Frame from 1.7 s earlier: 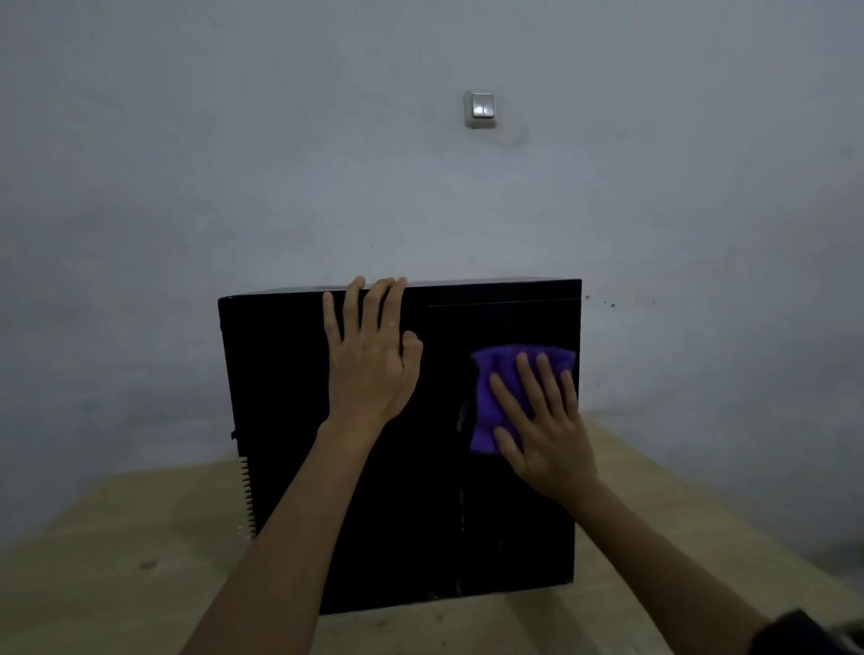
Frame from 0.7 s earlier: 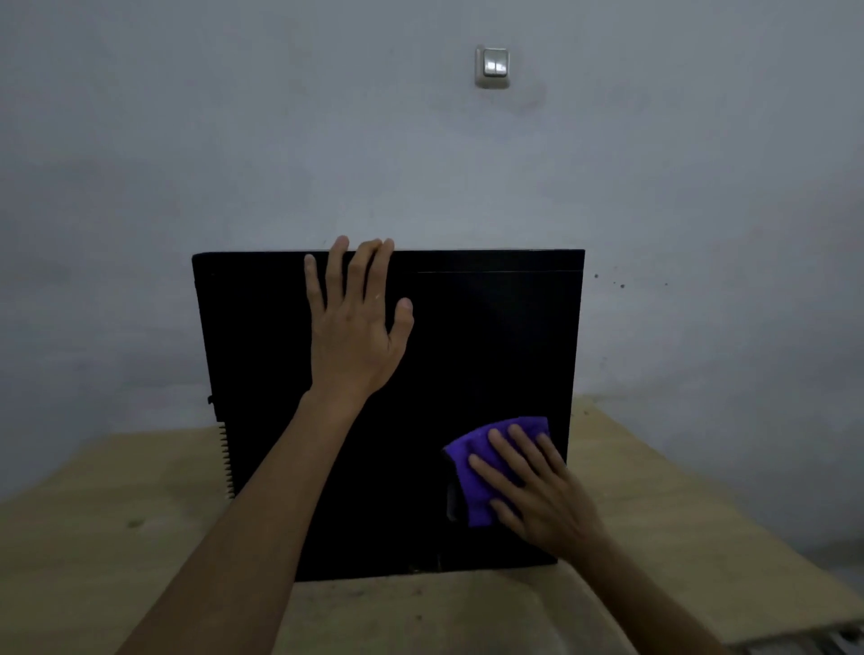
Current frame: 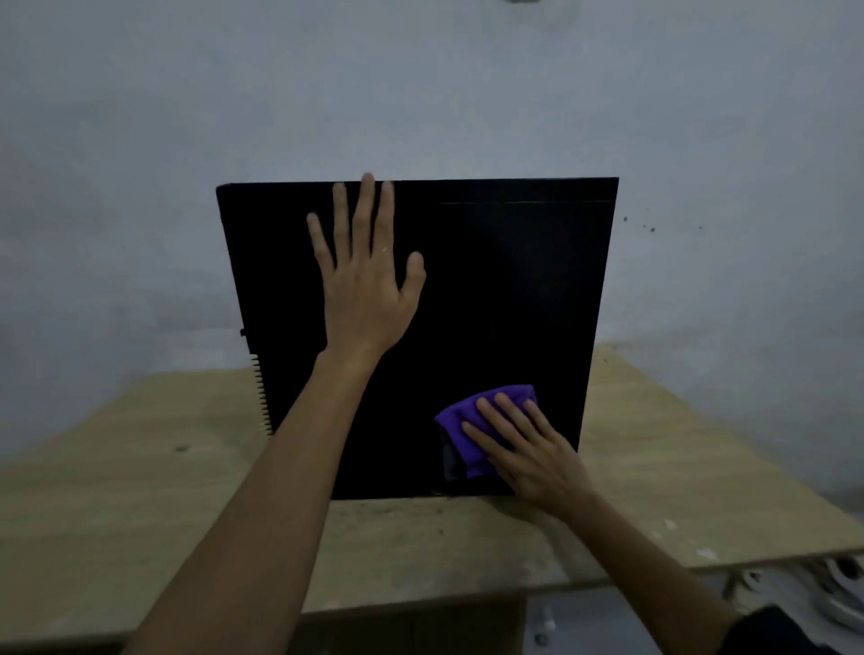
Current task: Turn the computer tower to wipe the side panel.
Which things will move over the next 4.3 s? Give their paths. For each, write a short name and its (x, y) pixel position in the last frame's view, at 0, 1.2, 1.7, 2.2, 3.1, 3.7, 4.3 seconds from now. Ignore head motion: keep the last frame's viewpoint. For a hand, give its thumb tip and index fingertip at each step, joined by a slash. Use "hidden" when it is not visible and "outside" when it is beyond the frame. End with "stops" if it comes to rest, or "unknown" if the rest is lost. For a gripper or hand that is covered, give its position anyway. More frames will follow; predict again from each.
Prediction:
purple cleaning cloth: (485, 427) (436, 461) (487, 459) (470, 468) (539, 454) (563, 444) (558, 484)
left hand: (411, 252)/(378, 187) (383, 476)/(349, 432) (380, 479)/(351, 435) (371, 482)/(351, 437) (461, 499)/(449, 441) (463, 501)/(450, 446) (492, 494)/(484, 438)
right hand: (491, 453)/(471, 415) (458, 499)/(420, 465) (513, 484)/(469, 463) (498, 496)/(450, 476) (574, 481)/(523, 458) (570, 481)/(553, 433) (566, 512)/(554, 475)

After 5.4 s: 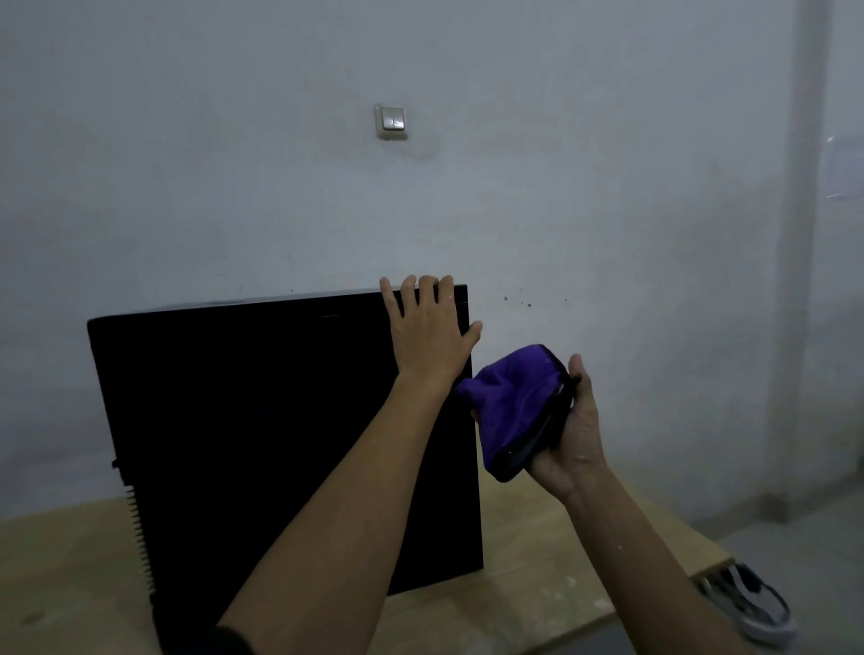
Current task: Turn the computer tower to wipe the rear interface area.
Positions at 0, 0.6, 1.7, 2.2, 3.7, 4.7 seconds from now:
black computer tower: (297, 459) (289, 459) (298, 485) (303, 474) (325, 485) (340, 480)
purple cleaning cloth: (520, 406) (520, 396) (527, 354) (491, 311) (488, 328) (442, 268)
left hand: (478, 319)/(444, 276) (473, 329)/(440, 287) (461, 345)/(420, 290) (435, 323)/(334, 262) (252, 293)/(281, 271) (227, 306)/(266, 298)
right hand: (572, 355)/(506, 366) (553, 343)/(509, 353) (551, 314)/(523, 315) (494, 276)/(476, 287) (504, 288)/(480, 297) (469, 239)/(428, 236)

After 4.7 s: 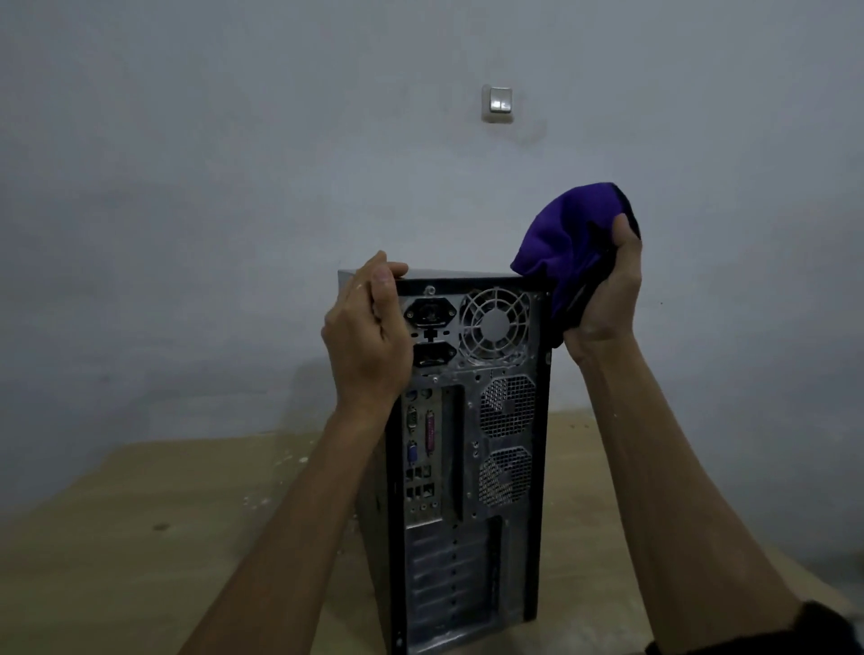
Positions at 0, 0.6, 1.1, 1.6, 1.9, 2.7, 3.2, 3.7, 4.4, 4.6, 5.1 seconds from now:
black computer tower: (456, 452) (392, 446) (426, 438) stops
purple cleaning cloth: (576, 254) (499, 233) (521, 231) (455, 318) (506, 303) (489, 361) (491, 359) (492, 384) (487, 396) (486, 468) (487, 435)
left hand: (374, 272)/(402, 269) (303, 271)/(342, 270) (338, 271)/(371, 269) (349, 292)/(348, 248) (361, 288)/(373, 259) (372, 362)/(328, 319) (376, 398)/(332, 358) (375, 425)/(331, 383) (377, 459)/(336, 417) (382, 481)/(336, 439) (382, 483)/(336, 441)
right hand: (611, 225)/(566, 219) (510, 229)/(499, 223) (528, 224)/(531, 213) (389, 335)/(415, 270) (472, 315)/(504, 271) (463, 377)/(499, 328) (468, 371)/(503, 326) (472, 392)/(508, 347) (473, 404)/(509, 360) (466, 480)/(504, 434) (467, 446)/(505, 399)

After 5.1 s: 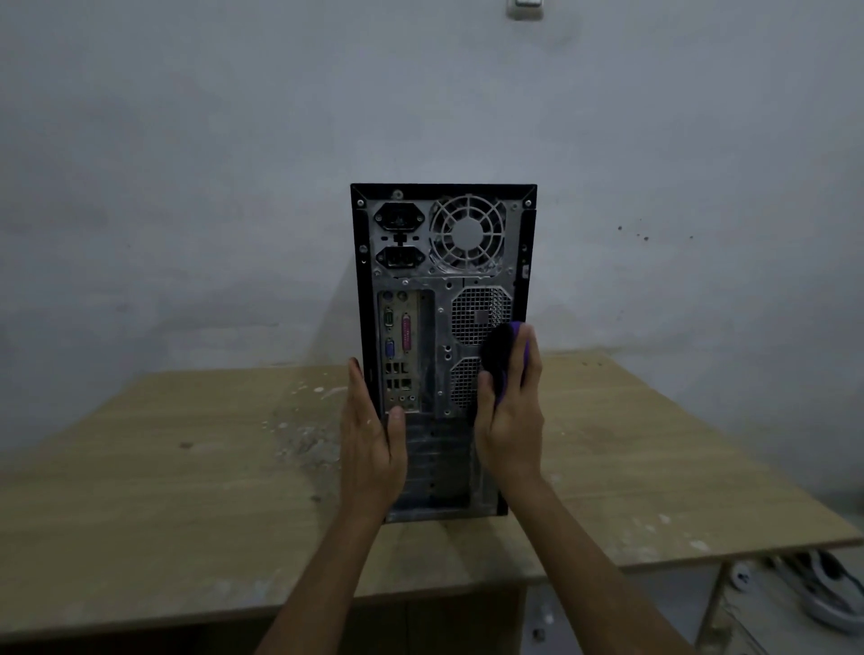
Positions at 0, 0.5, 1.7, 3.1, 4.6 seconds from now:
purple cleaning cloth: (504, 359) (502, 414) (498, 519) (501, 336) (446, 236)
left hand: (396, 404)/(348, 363) (403, 434)/(350, 394) (400, 504)/(360, 459) (484, 247)/(482, 253) (422, 184)/(426, 176)
right hand: (483, 369)/(524, 322) (477, 432)/(521, 386) (495, 525)/(503, 510) (549, 232)/(508, 254) (468, 178)/(484, 174)

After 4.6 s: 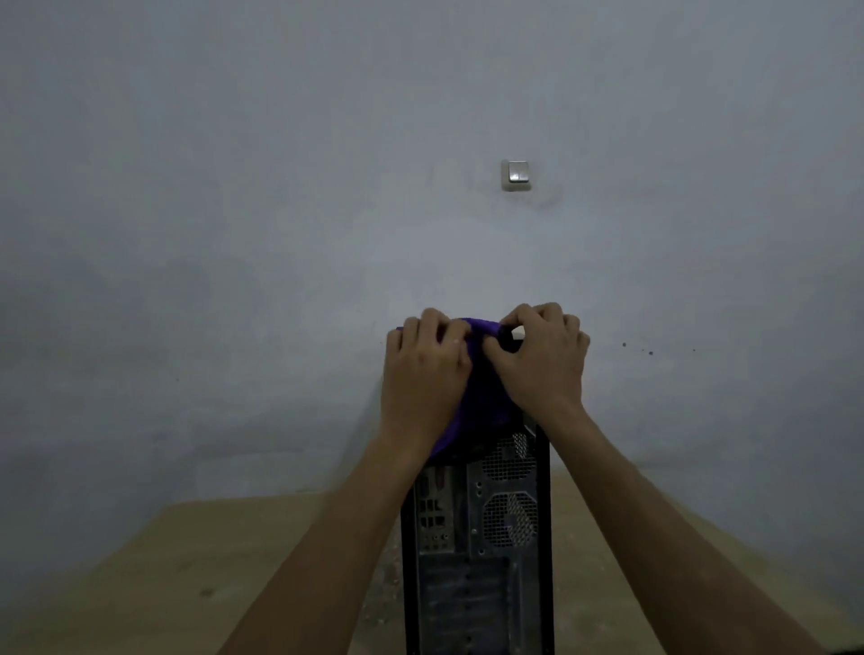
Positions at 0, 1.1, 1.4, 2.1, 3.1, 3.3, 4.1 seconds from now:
purple cleaning cloth: (473, 384) (427, 380) (404, 389) (427, 418) (430, 571) (430, 576) outside
left hand: (450, 344)/(453, 336) (481, 336)/(460, 333) (440, 346)/(420, 331) (406, 367)/(379, 331) (419, 532)/(388, 489) (416, 526)/(391, 485) (425, 647)/(394, 603)
right hand: (488, 336)/(501, 332) (522, 386)/(540, 340) (524, 394)/(547, 349) (516, 403)/(548, 358) (524, 469)/(556, 429) (529, 473)/(558, 435) (526, 496)/(554, 458)

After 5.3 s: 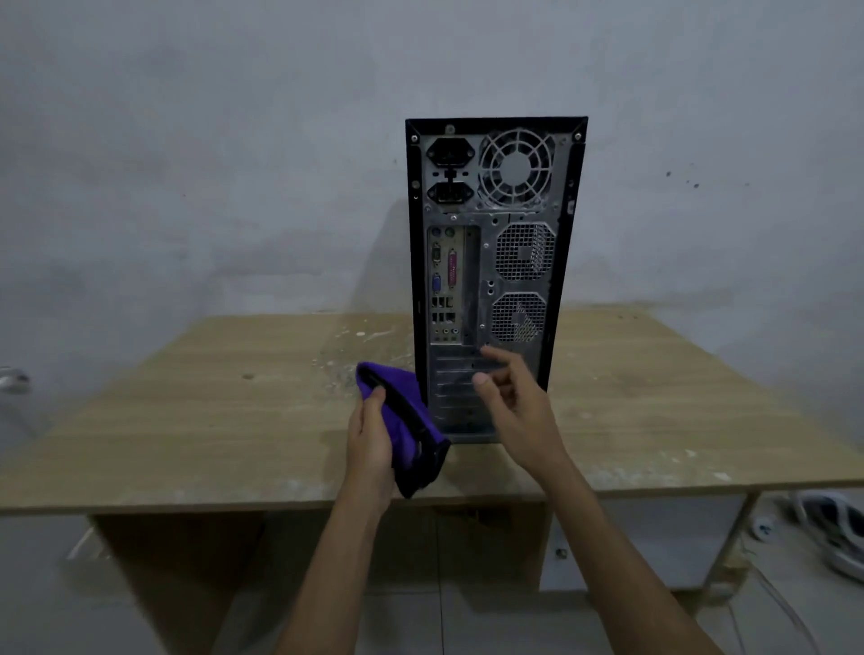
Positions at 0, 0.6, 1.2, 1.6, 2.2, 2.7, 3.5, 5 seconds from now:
purple cleaning cloth: (404, 427) (461, 359) (479, 204) (477, 188) (523, 209) (543, 219) (546, 175) (503, 268)
left hand: (382, 389)/(395, 383) (453, 299)/(460, 309) (438, 146)/(420, 151) (385, 130)/(378, 122) (401, 135)/(416, 101) (394, 135)/(420, 106) (411, 145)/(418, 105) (410, 272)/(406, 236)
right hand: (479, 377)/(480, 350) (481, 318)/(471, 314) (536, 140)/(530, 151) (430, 214)/(447, 153) (488, 220)/(515, 167) (496, 243)/(518, 189) (504, 188)/(525, 129) (467, 291)/(466, 241)

